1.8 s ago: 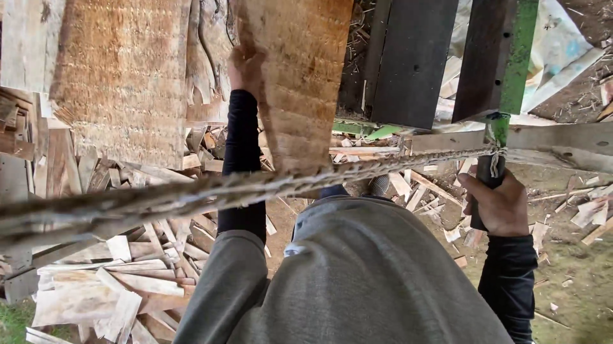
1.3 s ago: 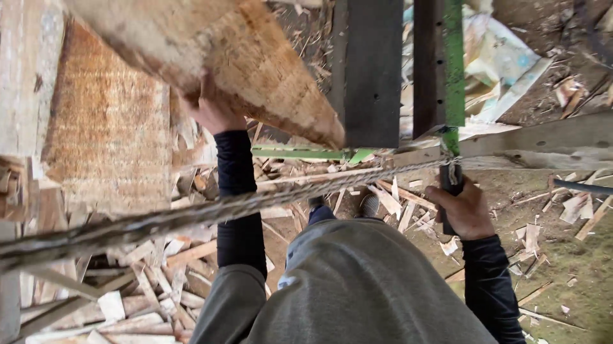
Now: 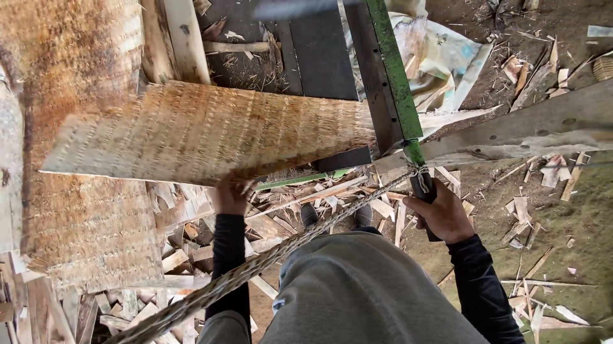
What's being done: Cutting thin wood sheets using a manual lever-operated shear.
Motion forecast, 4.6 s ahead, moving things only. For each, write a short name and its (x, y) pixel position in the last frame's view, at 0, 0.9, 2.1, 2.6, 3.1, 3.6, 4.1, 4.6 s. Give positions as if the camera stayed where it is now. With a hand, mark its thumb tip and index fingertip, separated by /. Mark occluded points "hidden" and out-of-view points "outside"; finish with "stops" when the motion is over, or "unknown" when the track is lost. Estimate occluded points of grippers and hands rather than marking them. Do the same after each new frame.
thin tapered wood sheet: (216, 132) (192, 139) (203, 131) (222, 91) (263, 120) (265, 116) (222, 115) (87, 254)
green shear lever with blade: (393, 91) (403, 97) (378, 78) (370, 71) (362, 63) (366, 65) (349, 69) (351, 64)
left hand: (230, 174)/(235, 174) (254, 181)/(242, 166) (259, 165)/(253, 158) (225, 144)/(228, 136) (298, 192)/(269, 181) (323, 208)/(292, 184) (241, 230)/(248, 216) outside
right hand: (406, 199)/(418, 198) (412, 203)/(423, 199) (392, 191)/(404, 195) (400, 196)/(410, 201) (395, 192)/(404, 194) (393, 193)/(401, 192) (404, 175)/(382, 185) (284, 205)/(280, 196)

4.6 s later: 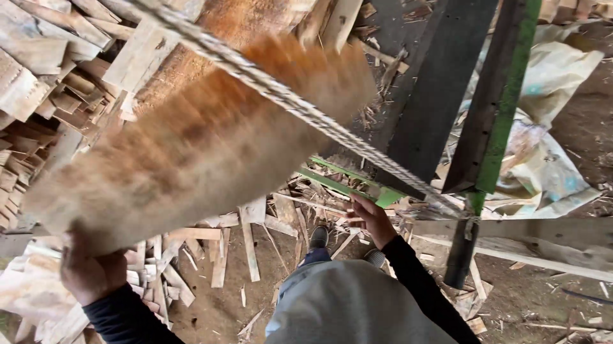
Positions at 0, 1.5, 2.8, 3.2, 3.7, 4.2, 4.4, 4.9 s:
thin tapered wood sheet: (206, 148) (380, 228) (359, 154) (372, 184) (375, 172) (378, 186) (378, 187) (389, 196)
green shear lever with blade: (488, 119) (488, 119) (540, 174) (528, 173) (527, 174) (514, 171) (558, 173) (515, 175)
left hand: (64, 236)/(72, 212) (281, 218)/(294, 211) (326, 193)/(324, 183) (314, 200)/(313, 181) (325, 180)/(328, 164) (325, 184)/(324, 175) (320, 182)/(315, 175) (327, 199)/(329, 178)
right hand: (356, 203)/(351, 194) (457, 295)/(450, 301) (499, 262)/(521, 248) (490, 260)/(517, 247) (499, 262)/(520, 250) (487, 257)/(510, 253) (525, 268)/(552, 256) (477, 265)/(491, 273)

